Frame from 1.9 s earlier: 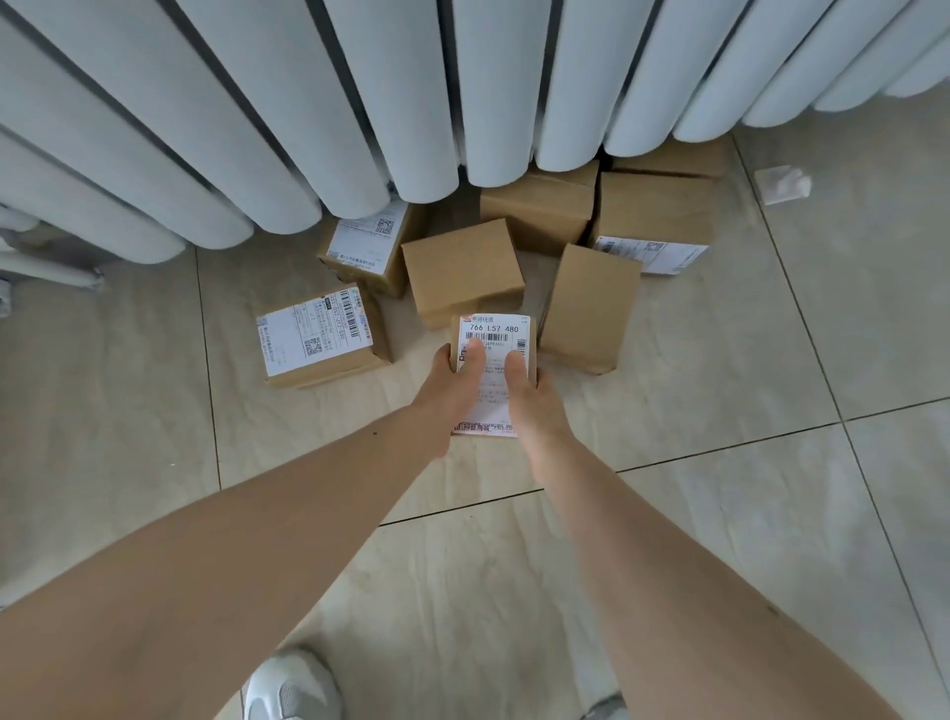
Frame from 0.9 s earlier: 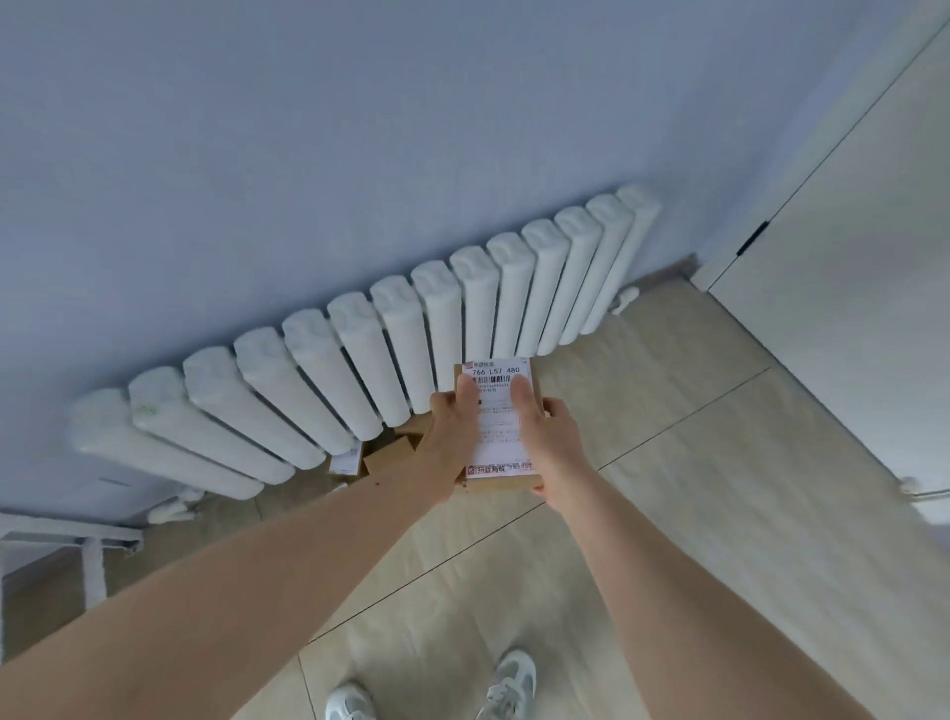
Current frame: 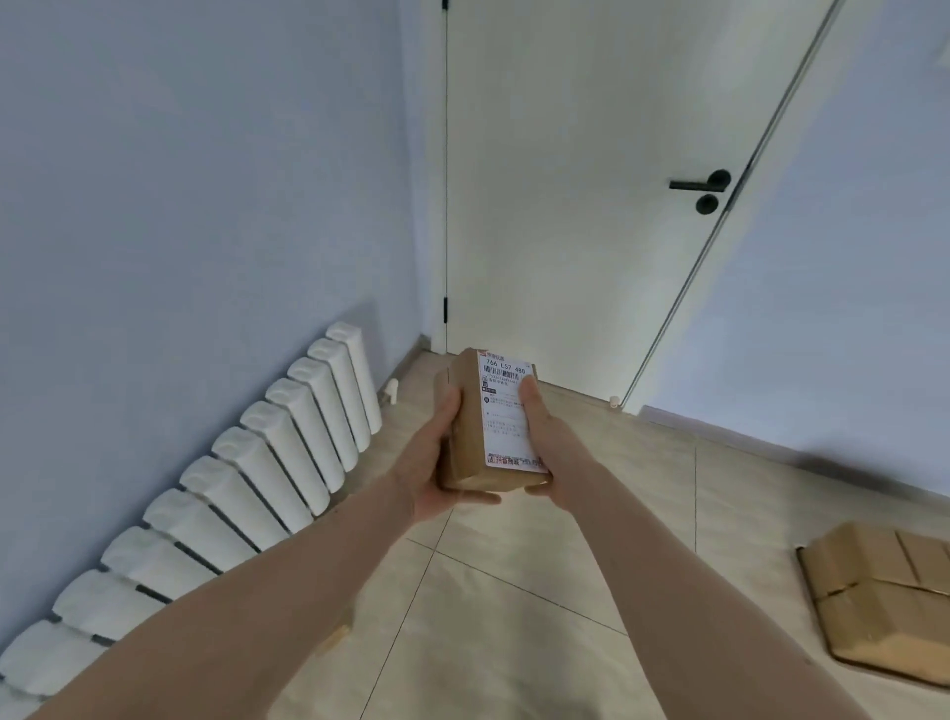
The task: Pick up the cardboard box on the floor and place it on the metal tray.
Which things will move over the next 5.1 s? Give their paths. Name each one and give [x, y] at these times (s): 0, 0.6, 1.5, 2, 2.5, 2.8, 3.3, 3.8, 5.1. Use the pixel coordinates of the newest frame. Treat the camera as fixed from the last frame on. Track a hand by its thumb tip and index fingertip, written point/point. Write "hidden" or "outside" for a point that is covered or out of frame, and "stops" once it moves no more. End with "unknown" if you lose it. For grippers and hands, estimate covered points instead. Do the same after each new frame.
small cardboard box with white shipping label: [493, 422] [754, 376] outside outside outside outside outside outside outside
left hand: [459, 386]/[500, 416] [764, 348]/[746, 365] outside outside outside outside outside outside outside
right hand: [526, 377]/[498, 425] [786, 339]/[756, 363] outside outside outside outside outside outside outside

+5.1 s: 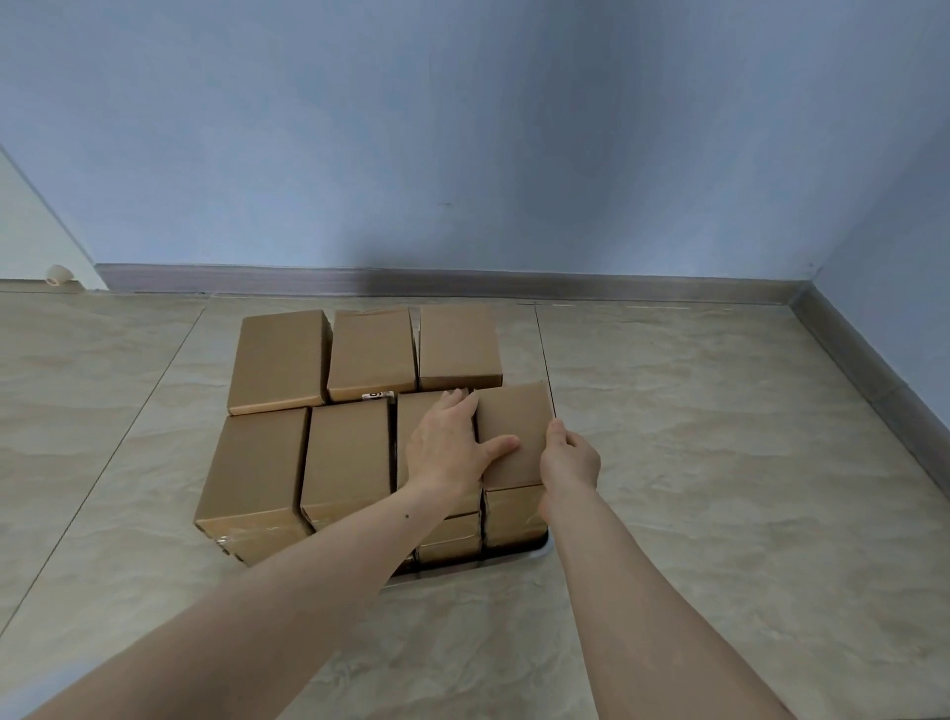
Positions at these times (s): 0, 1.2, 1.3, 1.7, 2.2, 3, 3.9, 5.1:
small cardboard box with white shipping label: [515, 453] [518, 445] [520, 446] [518, 444] [528, 436] stops
left hand: [517, 433]/[474, 389] [510, 434]/[483, 395] [511, 432]/[482, 392] [508, 433]/[481, 394] [472, 407]/[450, 379] [82, 95]/[82, 126] unknown
right hand: [559, 421]/[539, 432] [555, 422]/[542, 434] [556, 421]/[542, 433] [553, 417]/[558, 434] [543, 397]/[570, 401] [328, 69]/[380, 122] unknown

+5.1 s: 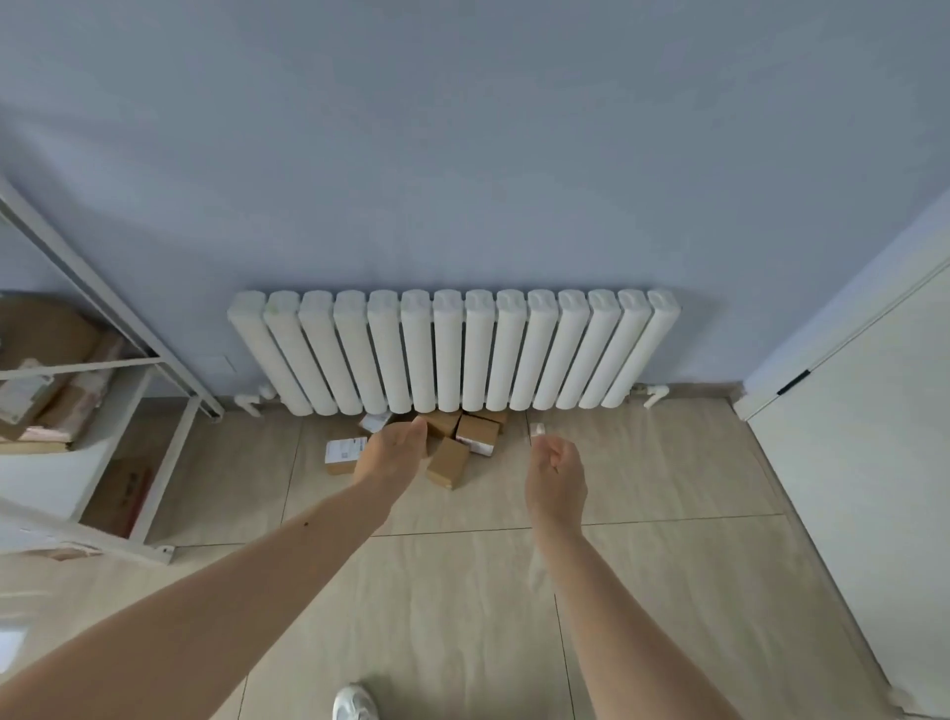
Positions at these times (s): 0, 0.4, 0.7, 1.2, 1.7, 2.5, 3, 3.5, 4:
small plain brown cardboard box: [448, 463] [448, 463] [448, 463] [448, 463] [445, 458] [447, 459] [481, 427] [560, 404] [710, 565]
left hand: [420, 418]/[424, 437] [402, 362]/[403, 371] unknown

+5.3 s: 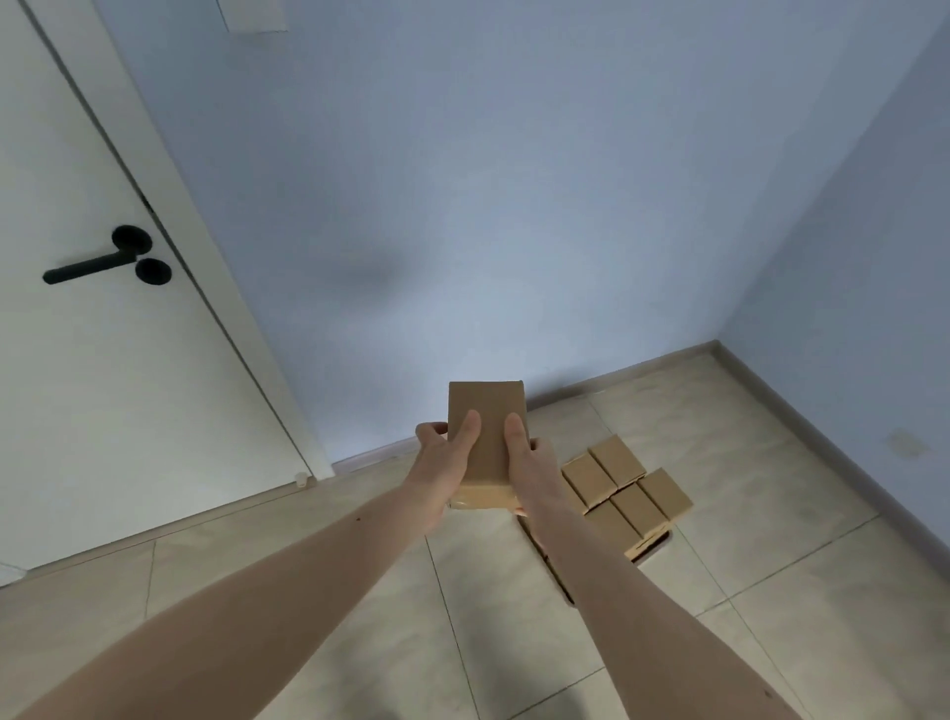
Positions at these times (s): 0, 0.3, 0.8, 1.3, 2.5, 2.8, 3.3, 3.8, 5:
small plain brown cardboard box: [487, 442] [603, 384] [668, 373] [645, 430] [595, 508] [596, 508] [597, 511] [596, 511] [616, 459]
left hand: [472, 410]/[452, 431] [557, 378]/[531, 399] [602, 381]/[570, 409] [606, 444]/[588, 453] [569, 480]/[559, 486] [571, 479]/[559, 486] [572, 483]/[560, 490] [570, 484]/[557, 489] [539, 464]/[518, 488]
right hand: [513, 415]/[510, 442] [590, 377]/[585, 404] [625, 375]/[620, 400] [612, 434]/[609, 449] [578, 475]/[574, 478] [578, 474]/[574, 477] [577, 478]/[572, 482] [575, 476]/[574, 483] [574, 475]/[572, 461]

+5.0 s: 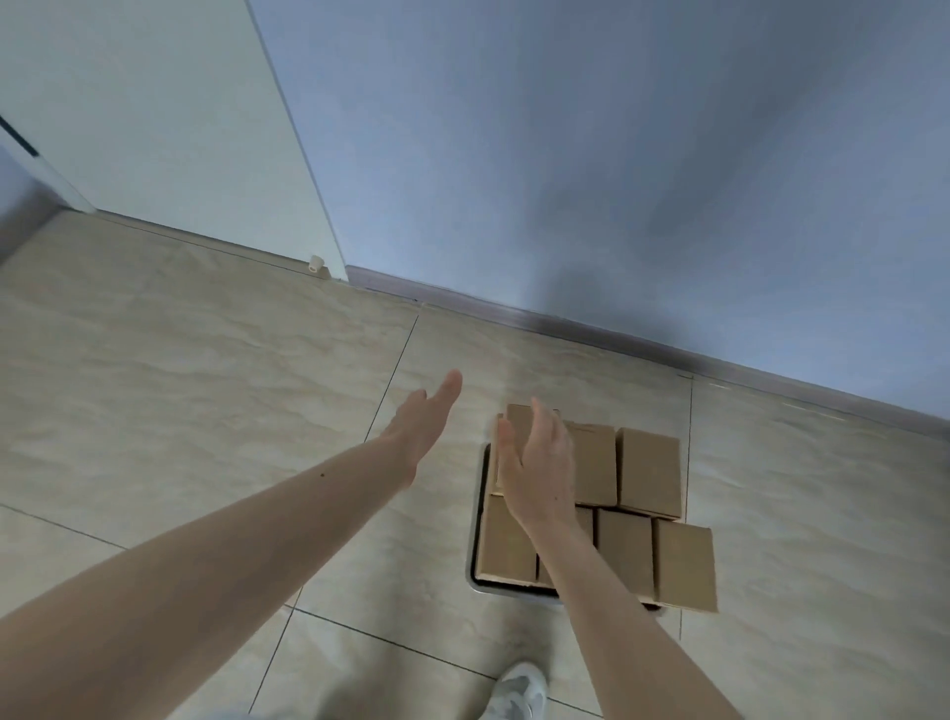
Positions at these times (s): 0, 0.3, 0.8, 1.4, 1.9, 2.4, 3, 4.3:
left hand: [454, 363]/[424, 386] [315, 262]/[307, 324] outside unknown
right hand: [502, 420]/[531, 403] [416, 350]/[464, 335] outside unknown

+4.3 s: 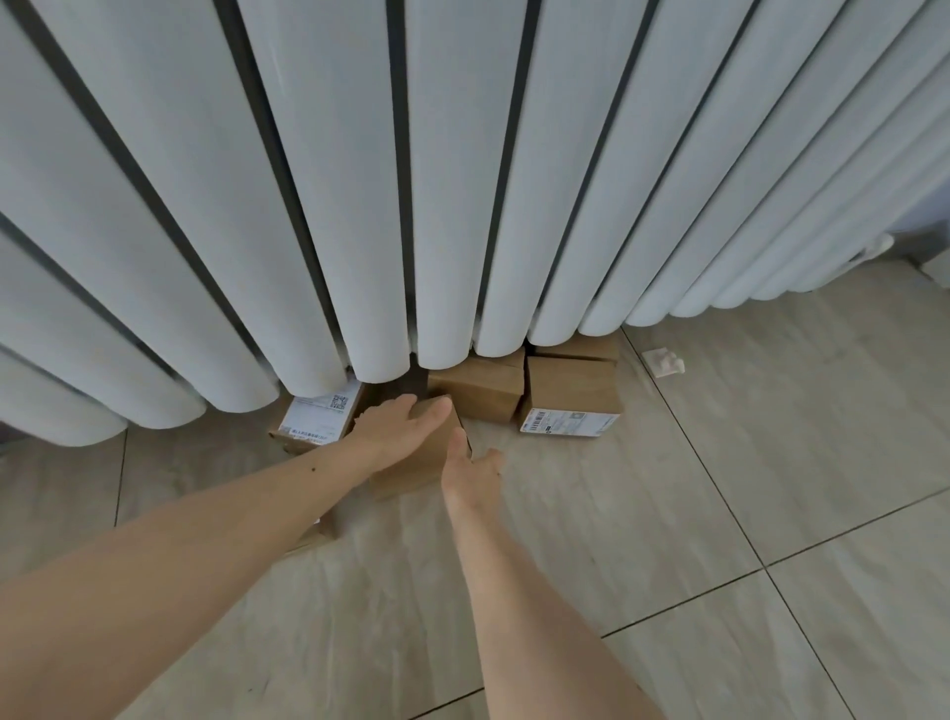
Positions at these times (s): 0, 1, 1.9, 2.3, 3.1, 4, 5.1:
small plain brown cardboard box: [411, 460] [438, 468] [706, 289] hidden hidden hidden hidden
left hand: [447, 396]/[414, 396] [414, 436]/[415, 441] [787, 20]/[653, 135] unknown
right hand: [463, 428]/[494, 448] [466, 454]/[468, 461] [924, 144]/[856, 201] unknown

